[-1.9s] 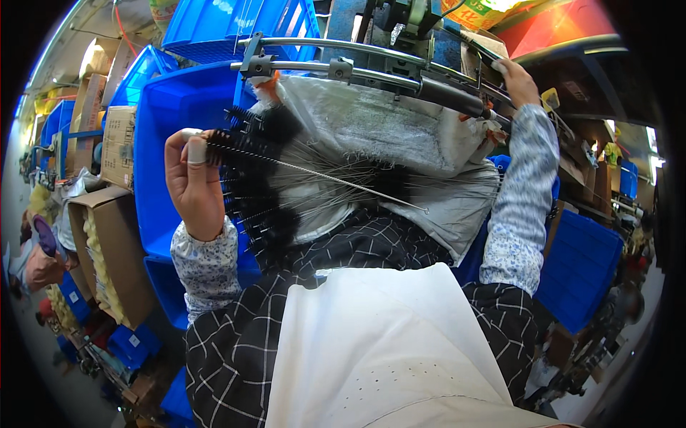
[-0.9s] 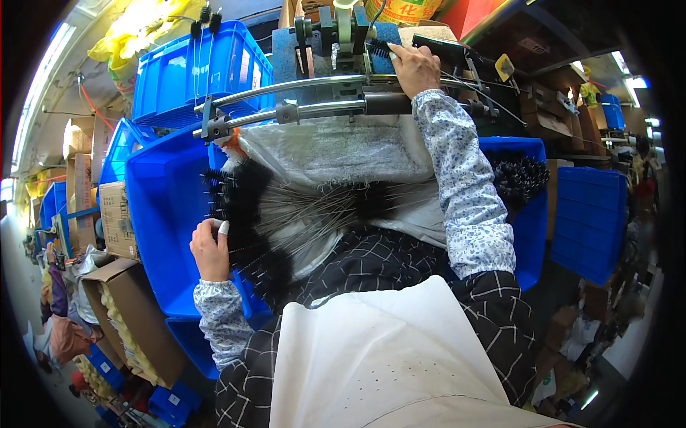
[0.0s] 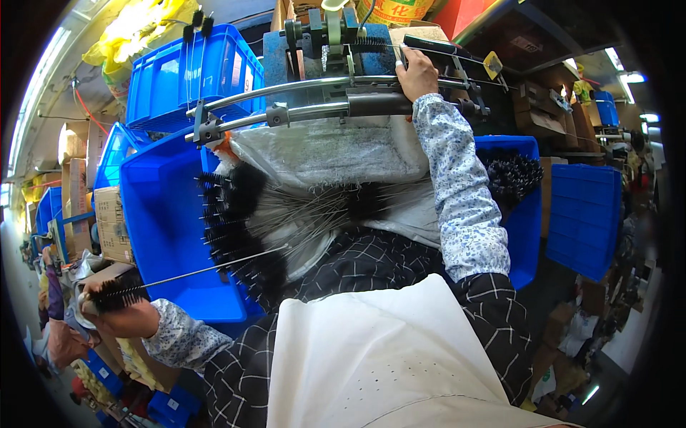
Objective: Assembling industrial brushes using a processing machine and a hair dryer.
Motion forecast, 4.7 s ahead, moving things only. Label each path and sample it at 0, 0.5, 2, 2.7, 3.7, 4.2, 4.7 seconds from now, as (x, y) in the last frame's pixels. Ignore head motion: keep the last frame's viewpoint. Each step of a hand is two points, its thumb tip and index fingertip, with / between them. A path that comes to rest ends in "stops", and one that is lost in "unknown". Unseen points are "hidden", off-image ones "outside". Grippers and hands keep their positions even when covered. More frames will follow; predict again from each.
black bristle brush with wire handle: (381, 45) (349, 47) hidden hidden hidden hidden hidden
black bristle brush with wire handle: (131, 290) (144, 283) (311, 184) (380, 52) (354, 46) (327, 48) (399, 44)
black bristle brush with wire handle: hidden hidden hidden (220, 205) (149, 261) (161, 246) (171, 228)
machine sliding carriage with dark sleeve: (382, 104) (348, 106) (389, 104) (389, 104) (362, 104) (321, 109) (386, 103)
left hand: (96, 294)/(90, 283) (116, 280)/(103, 269) (263, 188)/(267, 180) (192, 201)/(188, 203) (101, 289)/(96, 274) (108, 271)/(104, 257) (121, 250)/(116, 239)
right hand: (399, 64)/(405, 48) (372, 62)/(374, 47) (325, 189)/(318, 181) (391, 61)/(388, 50) (383, 60)/(386, 45) (345, 62)/(350, 47) (407, 48)/(411, 46)

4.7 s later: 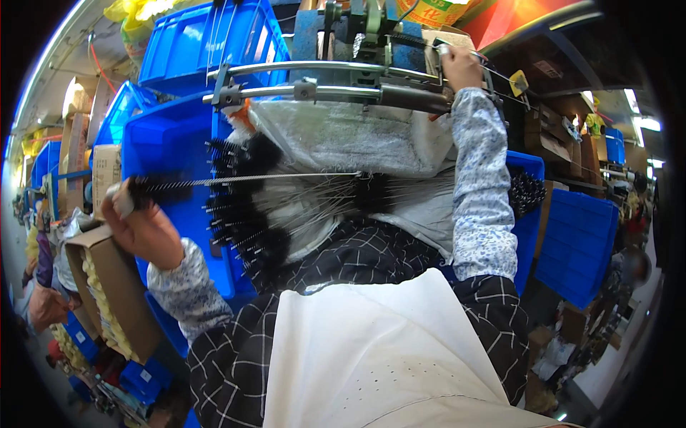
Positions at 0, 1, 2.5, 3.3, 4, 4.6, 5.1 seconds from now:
black bristle brush with wire handle: (177, 186) (417, 50) (380, 35) (451, 47) hidden hidden hidden
black bristle brush with wire handle: hidden hidden (124, 205) (188, 162) (351, 137) (415, 47) (412, 40)
machine sliding carriage with dark sleeve: (414, 98) (414, 98) (371, 93) (423, 100) stops
left hand: (118, 203)/(114, 191) (239, 157)/(235, 149) (77, 221)/(75, 204) (129, 162)/(126, 148) (300, 138)/(302, 130) (246, 159)/(240, 156) (163, 155)/(163, 152)
right hand: (444, 51)/(447, 49) (425, 59)/(426, 50) (402, 55)/(409, 41) (458, 50)/(460, 47) (364, 146)/(357, 134) (426, 57)/(423, 47) (427, 50)/(414, 36)

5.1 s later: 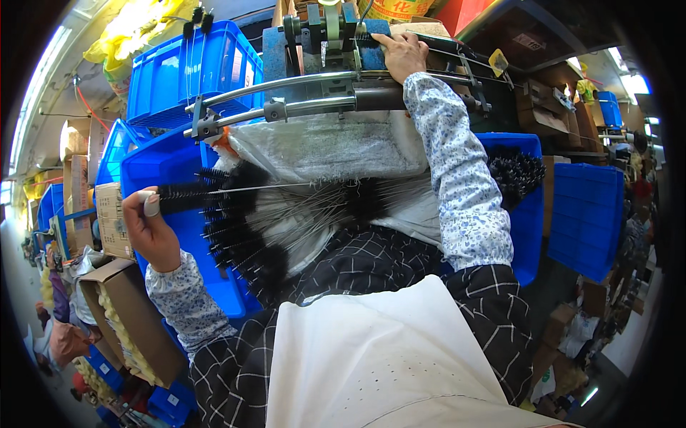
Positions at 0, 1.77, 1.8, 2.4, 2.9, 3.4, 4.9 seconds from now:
black bristle brush with wire handle: (193, 196) (168, 207) (170, 208) (311, 161) (385, 48) (374, 41) (330, 42)
machine sliding carriage with dark sleeve: (388, 98) (388, 98) (388, 98) (388, 98) (388, 98) (388, 98) (327, 102)
left hand: (151, 196)/(150, 194) (109, 225)/(115, 218) (109, 226)/(114, 219) (264, 145)/(262, 148) (259, 190)/(265, 173) (226, 202)/(228, 182) (181, 166)/(180, 168)
right hand: (389, 47)/(374, 36) (399, 53)/(400, 42) (404, 52)/(404, 42) (398, 147)/(384, 134) (396, 56)/(392, 44) (389, 50)/(380, 37) (359, 52)/(359, 43)

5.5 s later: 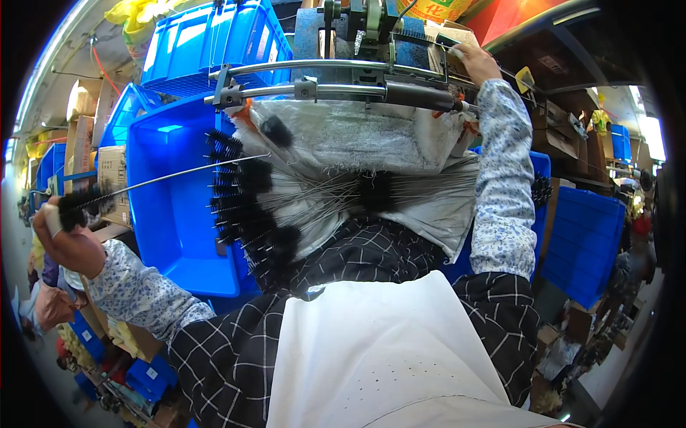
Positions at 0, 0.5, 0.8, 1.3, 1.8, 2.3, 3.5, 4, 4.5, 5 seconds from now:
black bristle brush with wire handle: (94, 199) (330, 153) (406, 43) (404, 41) (408, 36) (373, 33) hidden hidden hidden hidden
black bristle brush with wire handle: hidden hidden (275, 149) (224, 143) (205, 157) (179, 167) (275, 127) (405, 45) (391, 38) (400, 36)
machine sliding carriage with dark sleeve: (419, 96) (419, 96) (419, 96) (419, 96) (407, 94) (372, 88) (402, 93) (402, 93) (402, 93) (396, 93)
left hand: (50, 216)/(50, 202) (301, 147)/(297, 147) (258, 137)/(249, 130) (179, 132)/(180, 127) (150, 154)/(153, 140) (120, 172)/(121, 159) (221, 118)/(225, 112) (233, 166)/(227, 157) (229, 170)/(225, 165) (160, 152)/(161, 142)
right hand: (458, 52)/(455, 47) (346, 156)/(339, 151) (415, 51)/(416, 42) (416, 48)/(411, 39) (426, 56)/(433, 42) (401, 51)/(405, 37) (464, 102)/(456, 95) (415, 56)/(413, 44) (408, 48)/(401, 37) (421, 56)/(428, 41)

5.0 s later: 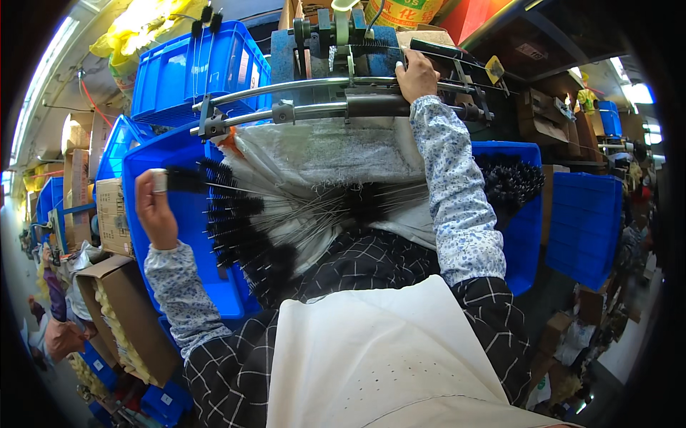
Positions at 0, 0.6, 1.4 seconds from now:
black bristle brush with wire handle: (377, 47) (336, 46) (407, 46)
black bristle brush with wire handle: (195, 182) (131, 222) (208, 174)
machine sliding carriage with dark sleeve: (379, 105) (336, 105) (390, 102)
left hand: (157, 181)/(157, 172) (83, 239)/(83, 225) (148, 168)/(146, 157)
right hand: (400, 65)/(406, 49) (363, 62)/(367, 47) (417, 50)/(421, 42)

